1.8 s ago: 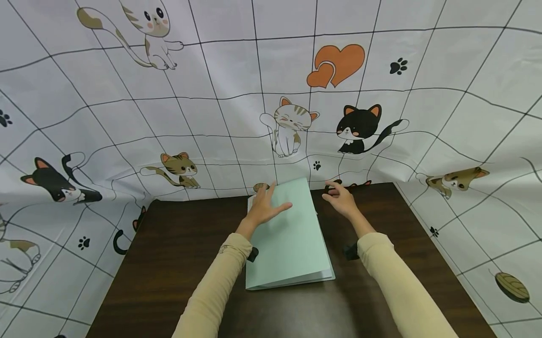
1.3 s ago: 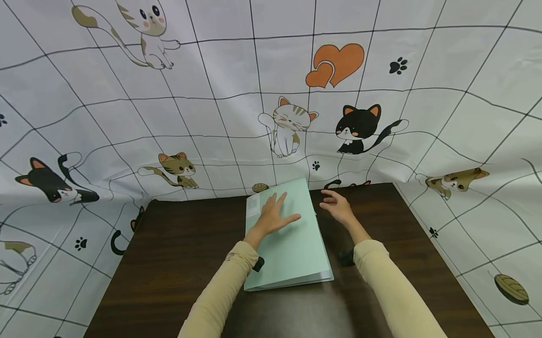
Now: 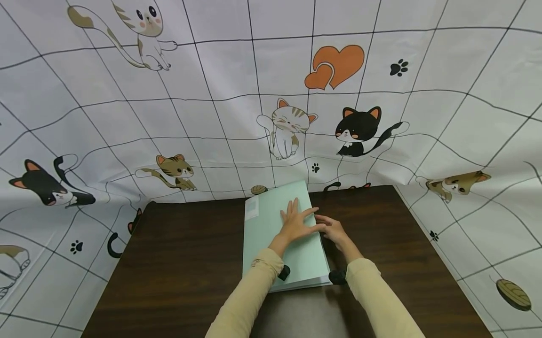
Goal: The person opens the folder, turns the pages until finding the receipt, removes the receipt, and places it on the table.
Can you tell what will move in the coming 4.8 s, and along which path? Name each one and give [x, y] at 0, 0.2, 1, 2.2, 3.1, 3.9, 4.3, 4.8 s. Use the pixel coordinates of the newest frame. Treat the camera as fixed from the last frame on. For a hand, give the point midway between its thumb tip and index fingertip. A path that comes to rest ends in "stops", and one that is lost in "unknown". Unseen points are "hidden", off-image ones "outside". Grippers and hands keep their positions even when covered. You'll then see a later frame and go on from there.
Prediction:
mint green folder: [284, 238] [284, 239] [283, 238] [279, 235] [270, 237] [267, 240] [264, 238] [254, 236]
left hand: [315, 217] [315, 219] [310, 212] [289, 197] [271, 190] [245, 186] [230, 184] [211, 186]
right hand: [313, 220] [313, 223] [310, 227] [304, 231] [304, 231] [306, 229] stops

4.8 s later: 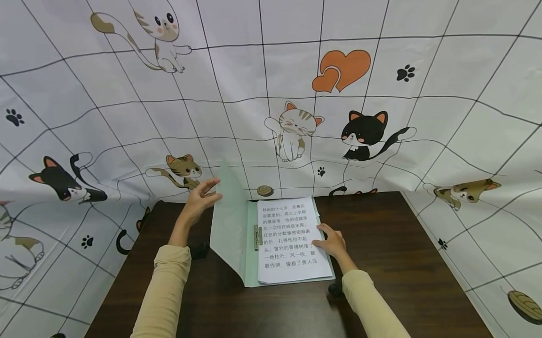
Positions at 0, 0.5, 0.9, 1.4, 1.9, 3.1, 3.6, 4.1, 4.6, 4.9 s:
left hand: [217, 186] [205, 192] [194, 200] [186, 210] [181, 220] [182, 235] [202, 245] [223, 245] [241, 245] [253, 248]

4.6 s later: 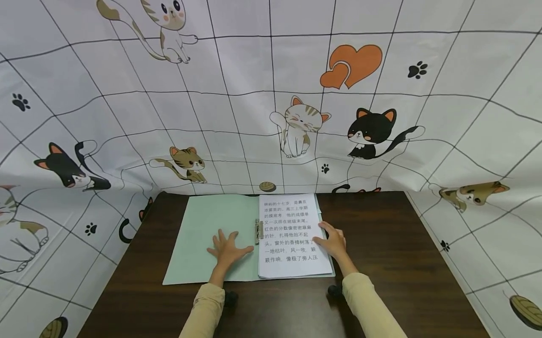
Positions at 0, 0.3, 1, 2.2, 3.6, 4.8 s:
left hand: [242, 239] [254, 243] stops
right hand: [314, 230] [314, 230] [313, 230] [312, 201] [305, 197] [301, 199]

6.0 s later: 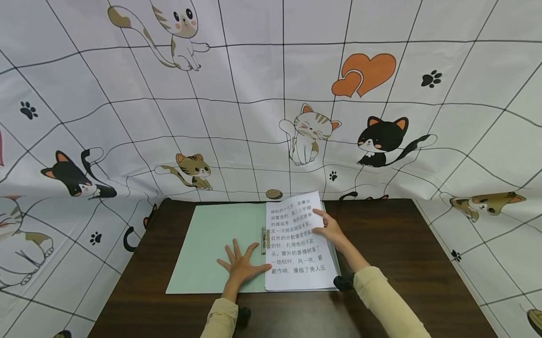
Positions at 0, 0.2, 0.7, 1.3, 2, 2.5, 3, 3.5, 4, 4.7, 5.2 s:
white page with Chinese text: [299, 241] [299, 241] [298, 242] [296, 240] [293, 240] [291, 239] [292, 239] [289, 237] [285, 234] [280, 234] [275, 236]
left hand: [261, 254] [260, 254] [261, 253] [261, 254] [261, 254] [261, 254] [261, 254] [252, 245] [257, 227] [281, 210] [282, 209]
right hand: [309, 219] [310, 221] [309, 224] [306, 225] [302, 229] [300, 235] [300, 238] [296, 236] [290, 235] [281, 244] [273, 250]

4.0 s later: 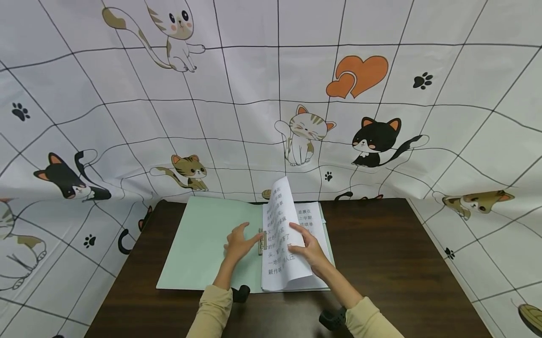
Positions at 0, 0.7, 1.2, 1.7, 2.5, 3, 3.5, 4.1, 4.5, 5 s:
white page with Chinese text: [281, 234] [277, 235] [271, 236] [267, 236] [271, 237] [272, 238] [268, 241] [260, 243] [255, 242] [250, 243]
left hand: [253, 228] [277, 210] [278, 210] [272, 212] [264, 218] [261, 224] [253, 226] [244, 230] [246, 230] [240, 232]
right hand: [286, 235] [277, 244] [270, 251] [266, 250] [263, 253] [267, 253] [273, 248] [281, 241] [286, 240] [293, 237]

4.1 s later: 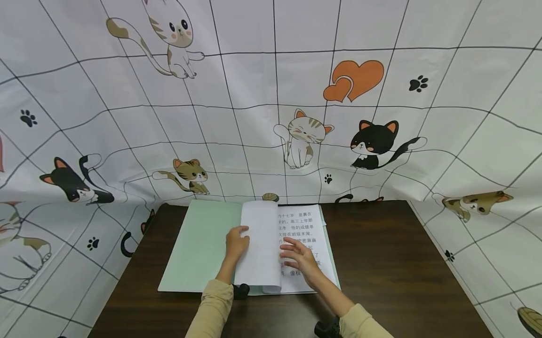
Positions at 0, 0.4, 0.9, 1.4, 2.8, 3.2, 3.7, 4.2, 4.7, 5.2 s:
white page with Chinese text: [260, 245] [256, 244] [250, 245] [246, 248] [242, 251] stops
left hand: [245, 232] [246, 232] [241, 234] [235, 240] [232, 247] stops
right hand: [281, 243] [286, 242] [293, 239] [300, 231] [309, 217] [314, 215] stops

